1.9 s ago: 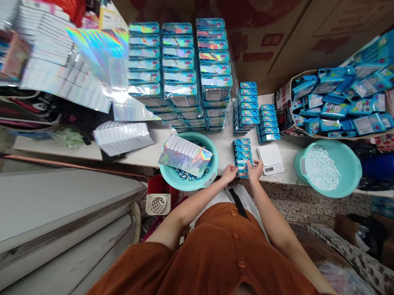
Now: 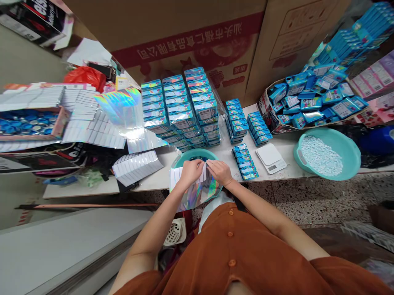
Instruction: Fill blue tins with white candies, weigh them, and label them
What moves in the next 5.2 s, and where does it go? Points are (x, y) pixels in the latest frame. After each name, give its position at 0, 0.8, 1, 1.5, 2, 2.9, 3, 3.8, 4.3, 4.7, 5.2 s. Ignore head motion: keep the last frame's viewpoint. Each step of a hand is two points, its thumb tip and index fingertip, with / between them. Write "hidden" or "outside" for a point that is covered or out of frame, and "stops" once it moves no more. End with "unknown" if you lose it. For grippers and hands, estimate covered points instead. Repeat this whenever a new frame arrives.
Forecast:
holographic sticker sheet: (195, 184) (198, 188) (200, 189) (205, 185) (196, 173) stops
holographic label strip: hidden hidden hidden (212, 163) (245, 164) (243, 159) stops
left hand: (203, 162)/(205, 165) (203, 160)/(204, 165) (203, 161)/(204, 165) (205, 160)/(207, 164) (207, 156)/(204, 151) (238, 159)/(237, 159) (238, 158)/(235, 157) (237, 157)/(233, 157) (237, 158)/(234, 158) (238, 162)/(237, 161) (202, 161)/(201, 157)
right hand: (208, 168)/(205, 162) (209, 167)/(203, 162) (210, 166)/(205, 163) (215, 164)/(213, 164) (249, 165)/(249, 167) (250, 159)/(250, 160) (249, 158)/(249, 158) (248, 156)/(248, 157) (248, 157)/(248, 156) (248, 157)/(250, 155) (236, 156)/(235, 156)

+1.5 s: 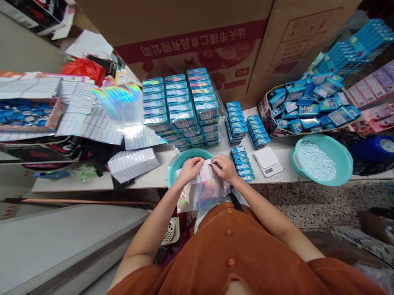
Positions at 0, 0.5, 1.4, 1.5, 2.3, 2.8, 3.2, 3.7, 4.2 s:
holographic sticker sheet: (202, 185) (193, 173) (193, 171) (193, 171) (193, 171) (193, 171) (193, 171) (193, 172) (186, 174)
holographic label strip: (210, 163) (242, 166) (240, 161) stops
left hand: (203, 161)/(205, 165) (205, 156)/(203, 151) (236, 160)/(234, 160) (235, 160)/(233, 159) (235, 159)/(231, 159) (235, 159)/(232, 159) (235, 163)/(234, 162) (200, 161)/(199, 157) (196, 164)/(198, 165)
right hand: (213, 164)/(211, 165) (246, 167)/(246, 169) (247, 162)/(248, 162) (247, 160)/(247, 161) (246, 158)/(245, 159) (246, 159)/(245, 159) (245, 159)/(248, 158) (234, 157)/(233, 157) (204, 166)/(199, 160)

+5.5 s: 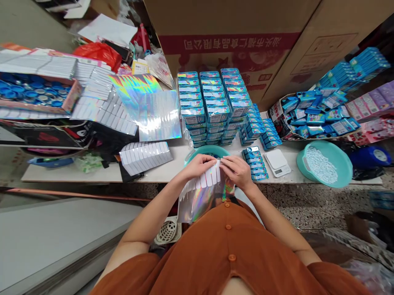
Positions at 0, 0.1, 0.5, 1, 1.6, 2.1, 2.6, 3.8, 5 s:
holographic sticker sheet: (202, 190) (202, 190) (208, 185) (204, 155) (204, 158) (204, 158) (204, 158) (204, 158) (209, 175)
holographic label strip: hidden hidden (223, 167) (250, 158) (256, 155) (252, 154) stops
left hand: (218, 161)/(220, 165) (218, 162)/(221, 165) (221, 159)/(222, 163) (217, 150)/(218, 148) (254, 153)/(252, 155) (249, 154)/(248, 155) (249, 153)/(249, 154) (250, 153)/(250, 158) (227, 158)/(224, 162)
right hand: (223, 167)/(219, 161) (224, 168)/(220, 161) (229, 165)/(225, 162) (258, 156)/(256, 157) (262, 151)/(260, 153) (257, 152)/(257, 153) (257, 152)/(256, 154) (256, 153)/(261, 153) (231, 162)/(227, 156)

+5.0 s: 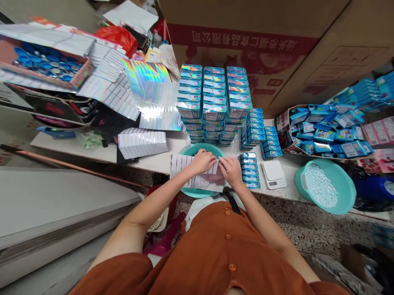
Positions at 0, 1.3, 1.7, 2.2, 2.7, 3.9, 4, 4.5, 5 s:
holographic sticker sheet: (197, 173) (190, 162) stops
holographic label strip: hidden (240, 162) (247, 157) (250, 154) stops
left hand: (217, 160)/(214, 163) (209, 152)/(209, 148) (239, 157)/(238, 156) (246, 154)/(243, 155) (243, 153)/(242, 154) (242, 154)/(239, 156) (242, 151)/(241, 151) (257, 129)/(251, 131) (261, 134)/(256, 136)
right hand: (221, 165)/(218, 157) (246, 163)/(244, 164) (256, 158)/(254, 159) (254, 154)/(253, 156) (252, 154)/(252, 155) (251, 154)/(256, 154) (257, 150)/(259, 151) (265, 126)/(256, 128) unknown

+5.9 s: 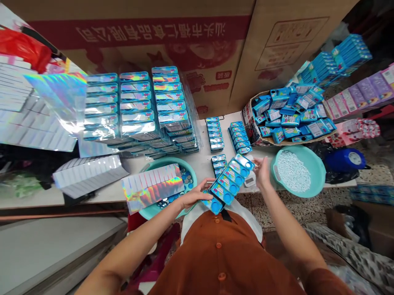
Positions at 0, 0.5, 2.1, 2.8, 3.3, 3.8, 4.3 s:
holographic sticker sheet: (153, 186) (153, 186) (153, 186) (154, 184) (132, 219) (140, 225) (129, 251)
row of blue tins: (229, 183) (234, 208) (225, 177) (221, 171) (223, 175) stops
left hand: (213, 197)/(217, 180) (213, 207)/(226, 191) (212, 171)/(208, 166) (130, 196)/(134, 193) (74, 230)/(75, 218) (130, 250)/(139, 236) (109, 275)/(131, 262)
right hand: (264, 157)/(250, 157) (247, 201)/(233, 190) unknown

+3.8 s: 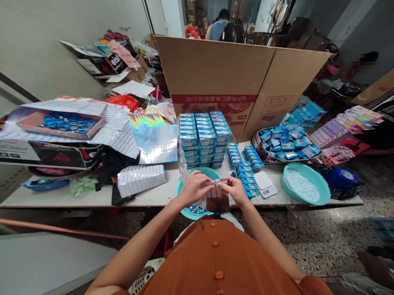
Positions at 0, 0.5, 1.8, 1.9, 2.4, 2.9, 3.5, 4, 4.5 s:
holographic sticker sheet: (204, 190) (202, 202) (200, 196) (193, 191) (198, 188) stops
holographic label strip: hidden hidden (226, 198) (229, 201) (258, 198) (252, 190) (251, 189) stops
left hand: (214, 186)/(214, 185) (218, 181)/(219, 188) (208, 175)/(209, 177) (206, 171)/(207, 173) (230, 186)/(229, 184) (250, 190)/(246, 190) (247, 186)/(245, 188) (246, 190)/(242, 190) (246, 190)/(243, 189)
right hand: (219, 184)/(218, 183) (225, 184)/(219, 177) (232, 196)/(228, 195) (239, 199)/(235, 198) (265, 200)/(264, 201) (258, 187)/(256, 190) (257, 185)/(256, 188) (256, 187)/(255, 190) (255, 190)/(254, 192)

